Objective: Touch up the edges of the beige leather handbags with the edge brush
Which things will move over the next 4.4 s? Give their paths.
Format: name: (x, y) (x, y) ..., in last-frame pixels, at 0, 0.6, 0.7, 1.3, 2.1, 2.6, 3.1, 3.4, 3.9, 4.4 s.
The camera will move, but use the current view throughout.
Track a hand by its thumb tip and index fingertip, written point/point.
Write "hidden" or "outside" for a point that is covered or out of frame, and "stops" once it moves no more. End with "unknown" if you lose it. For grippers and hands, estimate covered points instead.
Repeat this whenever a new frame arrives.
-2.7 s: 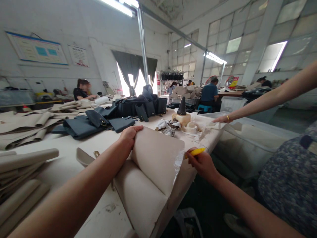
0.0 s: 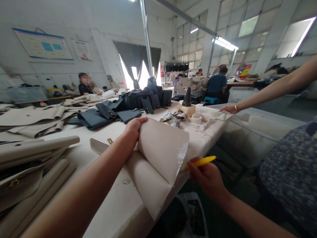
beige leather handbag with gold clasp: (157, 164) (153, 166) (151, 167) (152, 159) (153, 163) (150, 174) (145, 177) (145, 175) (145, 177) (145, 174)
yellow-handled edge brush: (199, 163) (197, 181) (217, 151) (215, 115) (213, 118) (199, 166) (197, 190) (199, 191) (201, 167) (205, 188)
left hand: (149, 119)/(149, 119) (141, 120)/(143, 119) (139, 121)/(142, 120) (136, 122)/(137, 121) (134, 122)/(136, 121) (130, 126)/(133, 125) (124, 136)/(127, 132) (122, 137)/(123, 134) (122, 139)/(124, 135) (130, 142)/(138, 136)
right hand: (187, 163)/(190, 179) (189, 175)/(188, 183) (207, 149)/(205, 155) (211, 113)/(210, 119) (211, 116)/(210, 119) (190, 165)/(191, 175) (184, 188)/(185, 194) (186, 191)/(186, 197) (191, 165)/(193, 177) (195, 183)/(194, 190)

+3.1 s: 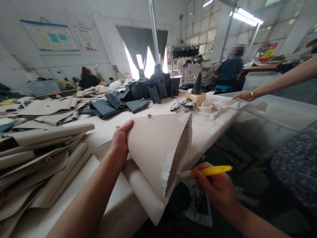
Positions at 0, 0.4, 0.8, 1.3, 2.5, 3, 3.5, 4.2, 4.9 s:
beige leather handbag with gold clasp: (155, 160) (154, 158) (155, 160) (154, 157) (160, 138) (158, 130) (161, 130) (162, 142) (160, 143)
yellow-handled edge brush: (205, 172) (207, 172) (210, 152) (213, 171) hidden (241, 108) (235, 117) (225, 135) (210, 151)
left hand: (134, 122)/(137, 119) (132, 123)/(133, 120) (132, 124)/(134, 122) (140, 127)/(147, 123) (143, 121)/(142, 116) (142, 119)/(141, 117) (142, 122)/(140, 119) (146, 124)/(146, 122) (142, 125)/(144, 125)
right hand: (193, 169)/(193, 175) (195, 172)/(194, 178) (200, 149)/(201, 161) (204, 165)/(203, 172) (233, 140)/(232, 153) (237, 103)/(231, 111) unknown

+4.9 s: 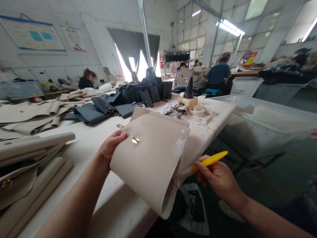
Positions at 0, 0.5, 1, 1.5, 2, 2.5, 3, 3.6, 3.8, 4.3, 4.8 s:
beige leather handbag with gold clasp: (150, 155) (150, 156) (149, 167) (147, 170) (148, 169) stops
yellow-handled edge brush: (205, 163) (205, 163) (204, 175) (203, 180) (202, 176) (203, 174) (211, 172) (217, 174) (203, 186) (206, 178) (209, 162)
left hand: (129, 136)/(132, 135) (129, 138)/(133, 135) (125, 155)/(128, 150) (124, 159)/(127, 154) (125, 159)/(127, 153) (125, 159)/(126, 153) (126, 159)/(128, 154) stops
right hand: (194, 159)/(196, 171) (194, 160)/(196, 174) (194, 171)/(194, 184) (196, 175)/(196, 187) (196, 170)/(196, 184) (197, 169)/(195, 184) (201, 170)/(199, 180) (204, 172)/(202, 184) (195, 179)/(195, 193) (197, 177)/(196, 187) (200, 162)/(199, 170)

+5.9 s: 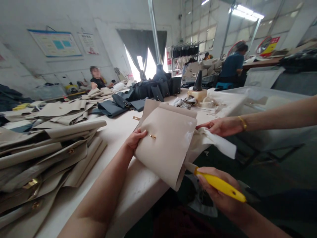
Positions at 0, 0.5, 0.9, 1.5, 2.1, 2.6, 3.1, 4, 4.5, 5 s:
beige leather handbag with gold clasp: (165, 140) (165, 140) (164, 143) (164, 142) (164, 142) (162, 140) (163, 140) (161, 133) (160, 136) (162, 136)
yellow-handled edge brush: (213, 180) (213, 163) (208, 158) (210, 165) (223, 167) (256, 172) (280, 170) (257, 140) (232, 123) (214, 110)
right hand: (202, 178)/(200, 174) (209, 158)/(207, 166) (206, 152)/(207, 160) (214, 157)/(209, 163) (223, 161)/(214, 164) (262, 166)/(253, 167) (282, 166)/(277, 167) (262, 139)/(258, 139) unknown

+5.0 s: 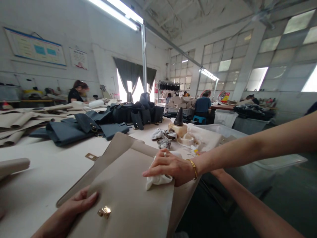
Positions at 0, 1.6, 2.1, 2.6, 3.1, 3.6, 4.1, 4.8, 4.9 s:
beige leather handbag with gold clasp: (126, 195) (121, 218) (118, 218) (118, 213) (120, 211) (126, 213) (123, 212) (124, 213) (123, 209)
white wiping cloth: (158, 176) (158, 176) (158, 176) (158, 176) (158, 176) (206, 214) hidden hidden hidden
left hand: (96, 197)/(104, 179) (102, 202)/(110, 188) (100, 209)/(107, 200) (91, 199)/(101, 191) (104, 197)/(109, 191) (103, 199)/(108, 193) (107, 198)/(109, 193) stops

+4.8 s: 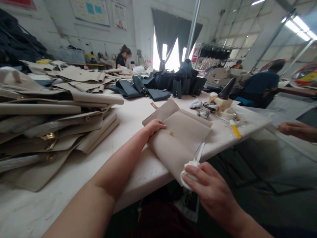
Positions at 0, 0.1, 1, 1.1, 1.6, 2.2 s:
beige leather handbag with gold clasp: (176, 139) (176, 137) (175, 139) (175, 140) (180, 137) (177, 118)
white wiping cloth: (190, 173) (192, 175) (201, 144) (195, 150) (263, 161) (253, 146)
left hand: (168, 128)/(167, 126) (168, 128)/(167, 126) (169, 128)/(168, 128) (168, 128)/(167, 127) (171, 165)/(184, 150) (170, 104)/(165, 107)
right hand: (200, 181)/(188, 177) (204, 183)/(190, 181) (208, 147)/(196, 149) (208, 147)/(197, 149) (269, 158)/(262, 150) (263, 141)/(255, 138)

